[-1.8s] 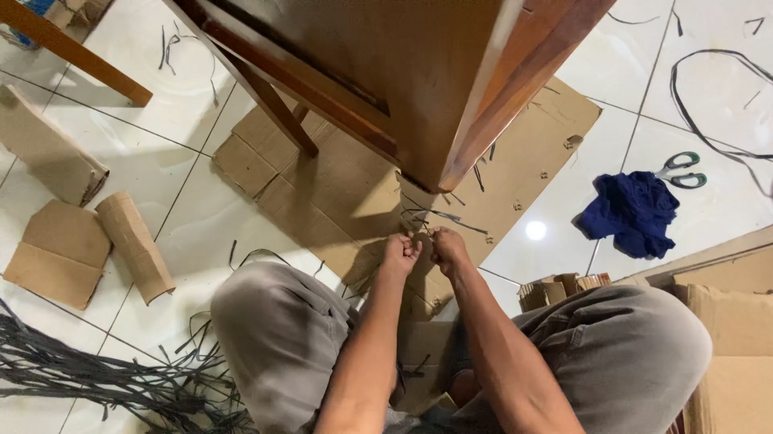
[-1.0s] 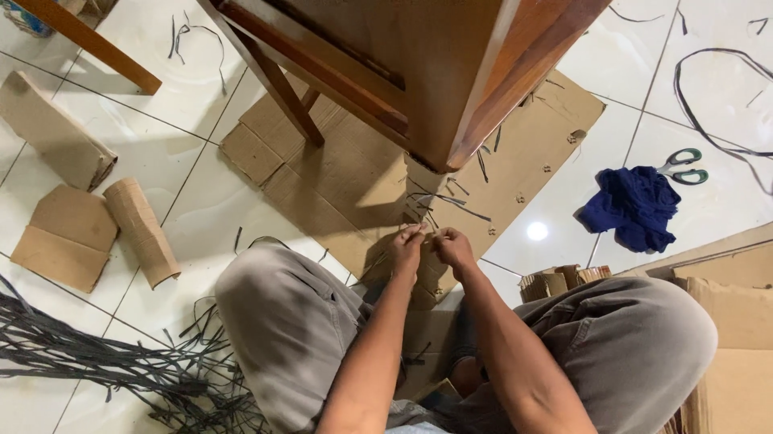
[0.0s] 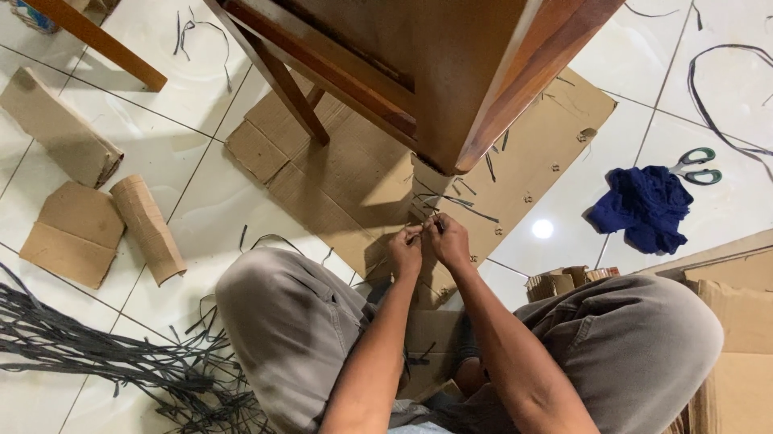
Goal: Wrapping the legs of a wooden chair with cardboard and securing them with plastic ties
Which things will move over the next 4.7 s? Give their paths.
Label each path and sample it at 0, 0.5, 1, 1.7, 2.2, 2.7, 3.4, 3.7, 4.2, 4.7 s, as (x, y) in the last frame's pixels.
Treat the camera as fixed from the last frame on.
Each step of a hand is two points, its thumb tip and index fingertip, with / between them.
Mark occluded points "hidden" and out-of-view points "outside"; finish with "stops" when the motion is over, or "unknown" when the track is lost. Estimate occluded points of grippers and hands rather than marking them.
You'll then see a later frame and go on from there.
black plastic tie: (428, 221) (425, 223) (428, 217) (430, 217) (429, 215) (430, 218) (428, 216) (431, 216) (429, 220) (417, 238)
left hand: (416, 238)/(421, 228) (417, 226)/(418, 228) (412, 211)/(407, 218) (423, 213)/(402, 216) (421, 219)/(419, 222) (422, 224)/(421, 221) (411, 219)/(411, 212) (409, 213)/(404, 209) (409, 213)/(410, 211) (386, 235)/(386, 230)
right hand: (429, 226)/(428, 224) (428, 231)/(428, 226) (430, 225)/(429, 223) (434, 225)/(434, 219) (428, 228)/(430, 224) (431, 228)/(433, 225) (437, 231)/(441, 224) (431, 232)/(436, 238) (433, 246)/(437, 252) (427, 276)/(426, 272)

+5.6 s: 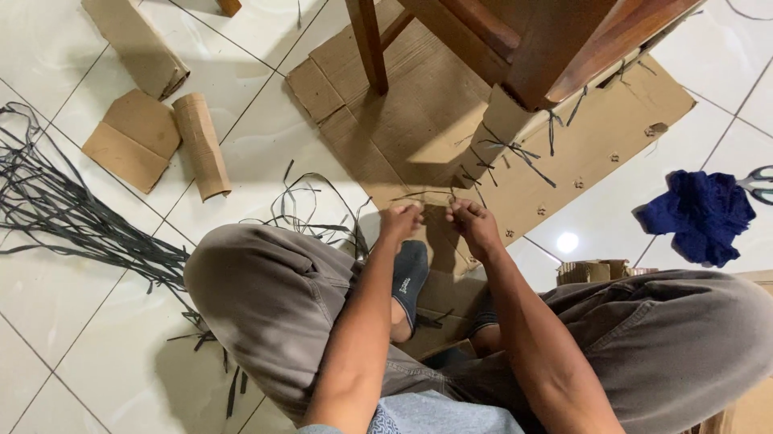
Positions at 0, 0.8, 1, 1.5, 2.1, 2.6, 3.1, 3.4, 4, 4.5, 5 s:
black plastic tie: (429, 193) (423, 179) (459, 188) (479, 196) (483, 196) (484, 193) (492, 186) (550, 154) (512, 99) (488, 98) (510, 140)
left hand: (417, 209)/(417, 213) (436, 183)/(435, 187) (465, 194)/(462, 198) (468, 192)/(467, 193) (484, 201)/(482, 200) (467, 177)/(467, 181) (480, 175)/(479, 180) (441, 137)/(444, 142) (489, 82)/(492, 84) (460, 114)/(464, 110) (496, 127)/(495, 128)
right hand: (456, 205)/(454, 203) (509, 226)/(509, 228) (538, 201)/(529, 213) (492, 205)/(486, 221) (493, 195)/(490, 191) (504, 206)/(506, 209) (504, 192)/(507, 202) (572, 195)/(568, 202) (537, 88)/(536, 103) (555, 108)/(553, 124) (533, 142)/(523, 146)

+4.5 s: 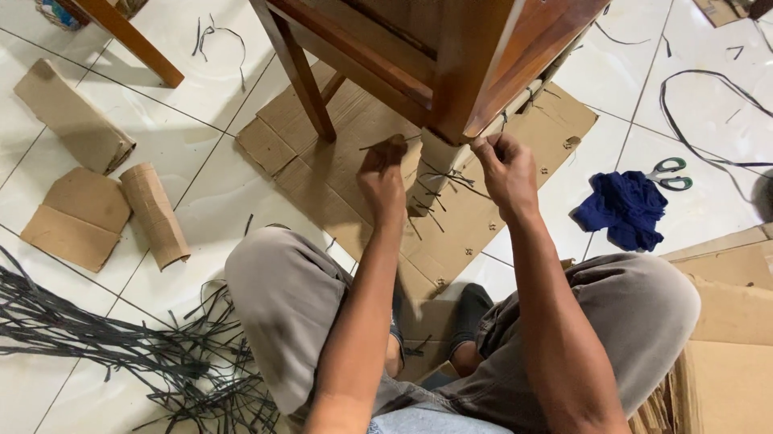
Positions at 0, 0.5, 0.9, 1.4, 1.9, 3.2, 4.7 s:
black plastic tie: (417, 137) (442, 171) (438, 169) (441, 171) (440, 170) (447, 174) (449, 164)
left hand: (396, 153)/(399, 149) (428, 161)/(428, 162) (435, 170)/(433, 172) (452, 182)/(449, 180) (447, 194)/(449, 187) (443, 187)/(442, 182) (442, 166)/(446, 170)
right hand: (472, 140)/(474, 153) (460, 171)/(453, 175) (440, 186)/(437, 189) (450, 195)/(446, 203) (447, 164)/(450, 166) (456, 164)/(458, 169) (464, 165)/(460, 163)

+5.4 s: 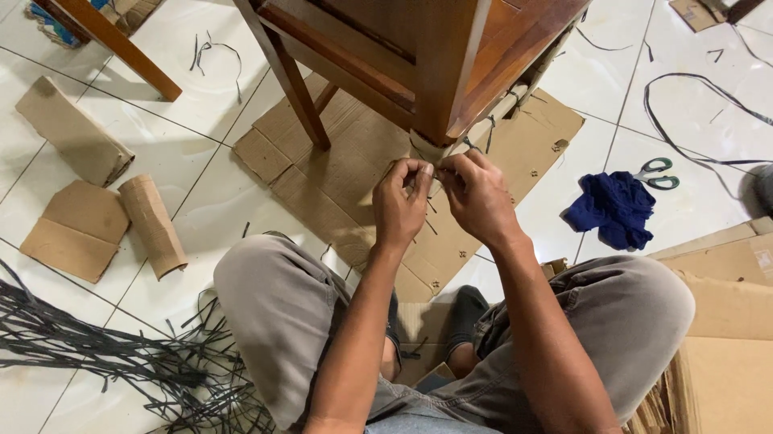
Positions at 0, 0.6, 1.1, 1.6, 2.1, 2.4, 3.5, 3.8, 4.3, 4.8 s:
left hand: (426, 168)/(427, 171) (420, 165)/(426, 166) (416, 163)/(427, 167) (433, 178)/(432, 167) (418, 166)/(417, 167) (407, 170)/(407, 167) (416, 174)/(422, 173) (417, 167)/(423, 159) stops
right hand: (442, 175)/(441, 172) (440, 172)/(442, 170) (443, 170)/(440, 164) (442, 171)/(444, 169) (457, 165)/(462, 164) (463, 159)/(467, 161) (431, 173)/(429, 161) (431, 168)/(434, 164) (434, 166)/(434, 167) (439, 167)/(436, 165)

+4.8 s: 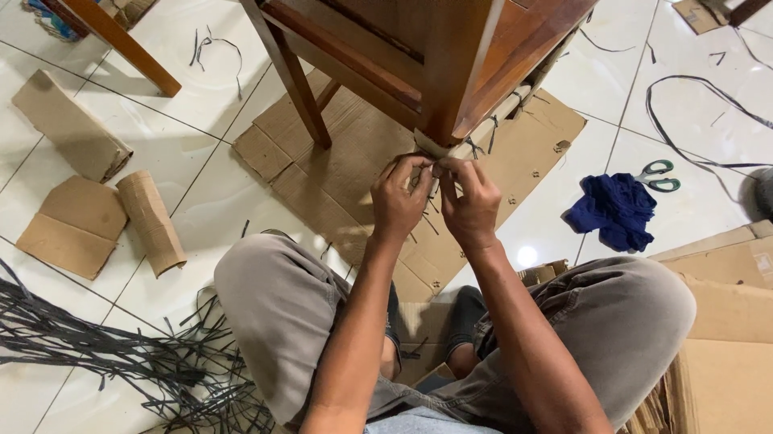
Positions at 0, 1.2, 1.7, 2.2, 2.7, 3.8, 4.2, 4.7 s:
wooden chair: (417, 59) (417, 59) (417, 59) (417, 59) (417, 59) (417, 24) (406, 10) outside
left hand: (427, 168)/(431, 163) (427, 166)/(428, 165) (420, 167)/(418, 168) (410, 169)/(415, 162) (409, 165)/(412, 158) (345, 44)/(329, 41) (269, 33)/(251, 25) (255, 2)/(275, 4)
right hand: (444, 167)/(441, 165) (438, 168)/(436, 165) (441, 169)/(441, 166) (453, 170)/(458, 171) (423, 213)/(429, 209) (469, 121)/(467, 106) (491, 119)/(488, 100) (566, 73)/(539, 56)

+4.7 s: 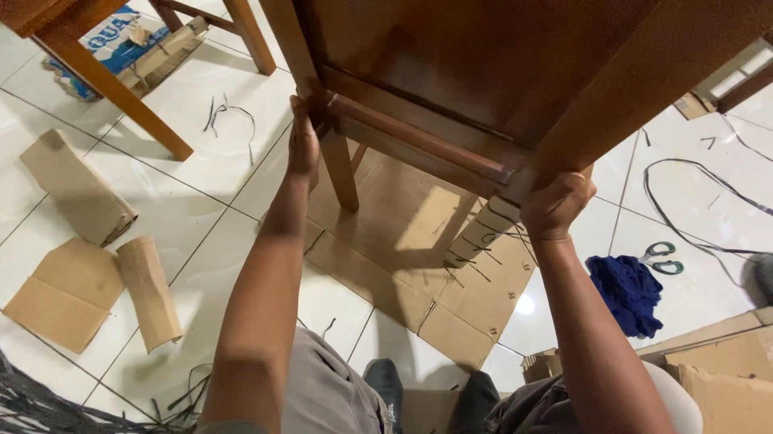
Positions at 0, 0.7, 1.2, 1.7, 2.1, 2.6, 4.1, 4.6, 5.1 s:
wooden chair: (447, 96) (461, 98) (394, 114) (376, 126) (366, 131) (372, 136) stops
large flat cardboard sheet: (423, 235) (445, 250) (411, 252) (409, 252) (396, 248) (399, 234) stops
curved cardboard sleeve: hidden hidden hidden hidden hidden hidden (630, 371) (603, 360) (478, 308)
left hand: (296, 94)/(309, 89) (346, 166)/(340, 175) (355, 240)/(334, 258) (348, 249)/(331, 260) (369, 254)/(347, 255) (420, 295)/(384, 274) (526, 370)/(526, 369) (609, 378)/(589, 319) (484, 322)/(448, 288)
right hand: (578, 178)/(551, 156) (650, 144)/(622, 136) (587, 91)/(554, 91) (489, 155)/(510, 133) (512, 141)/(511, 113) (478, 238)/(470, 229) (645, 387)/(633, 382) (636, 337)/(616, 335) (522, 296)/(508, 283)

